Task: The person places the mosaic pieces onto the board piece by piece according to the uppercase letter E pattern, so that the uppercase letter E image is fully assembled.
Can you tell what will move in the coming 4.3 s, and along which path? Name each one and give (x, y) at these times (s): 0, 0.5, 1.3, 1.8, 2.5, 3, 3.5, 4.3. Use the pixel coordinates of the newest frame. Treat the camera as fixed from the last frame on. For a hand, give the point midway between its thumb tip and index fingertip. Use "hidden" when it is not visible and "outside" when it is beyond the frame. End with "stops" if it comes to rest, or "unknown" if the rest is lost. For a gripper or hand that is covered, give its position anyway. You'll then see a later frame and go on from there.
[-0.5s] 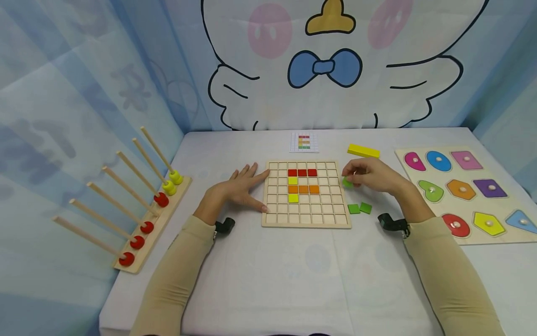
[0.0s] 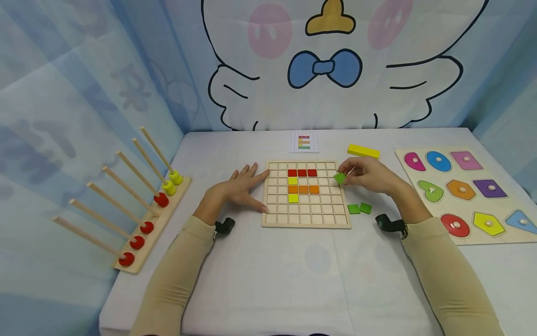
green square mosaic tile: (341, 178) (334, 178) (309, 182) (300, 188) (293, 203) (293, 207) stops
right hand: (341, 178) (336, 178) (312, 183) (303, 191) (297, 204) stops

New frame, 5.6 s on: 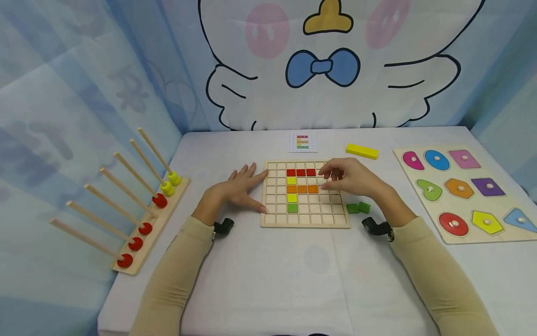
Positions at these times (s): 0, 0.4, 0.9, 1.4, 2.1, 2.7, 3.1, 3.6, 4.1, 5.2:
green square mosaic tile: (364, 207) (364, 207) (364, 207) (364, 207) (364, 208) (364, 207) (361, 201) (357, 194) (352, 190) (331, 184)
right hand: (321, 182) (339, 178) (348, 186) (358, 197) (363, 205) (363, 206) (361, 201) (356, 190) (350, 184) (333, 185)

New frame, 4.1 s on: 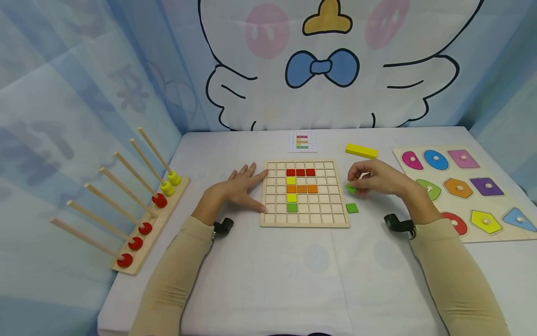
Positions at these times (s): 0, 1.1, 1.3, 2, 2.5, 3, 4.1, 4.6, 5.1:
green square mosaic tile: (352, 189) (330, 184) (327, 186) (315, 195) (307, 200) (304, 207) stops
right hand: (350, 184) (333, 184) (329, 187) (318, 196) (311, 202) (307, 209) (306, 209) (307, 211) (307, 206)

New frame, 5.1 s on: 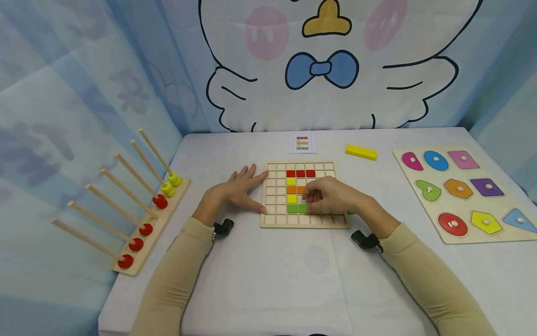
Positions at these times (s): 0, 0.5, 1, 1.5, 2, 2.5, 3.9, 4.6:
green square mosaic tile: (352, 213) (352, 213) (352, 213) (352, 213) (352, 213) (352, 209) (353, 201) (347, 189)
right hand: (307, 207) (318, 189) (330, 183) (343, 192) (348, 199) (351, 205) (353, 202) (348, 186)

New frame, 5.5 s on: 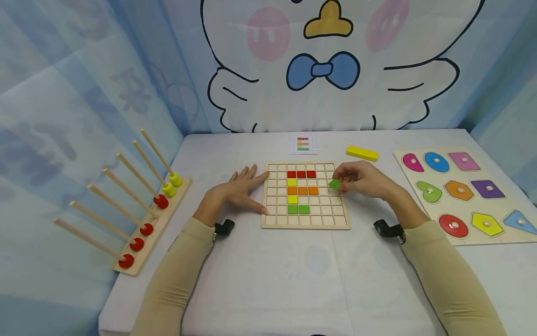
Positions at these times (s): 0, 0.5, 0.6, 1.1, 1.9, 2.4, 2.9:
green square mosaic tile: (335, 185) (328, 187) (326, 187) (321, 194) (315, 207) stops
right hand: (336, 184) (331, 187) (329, 188) (324, 197) (318, 209) stops

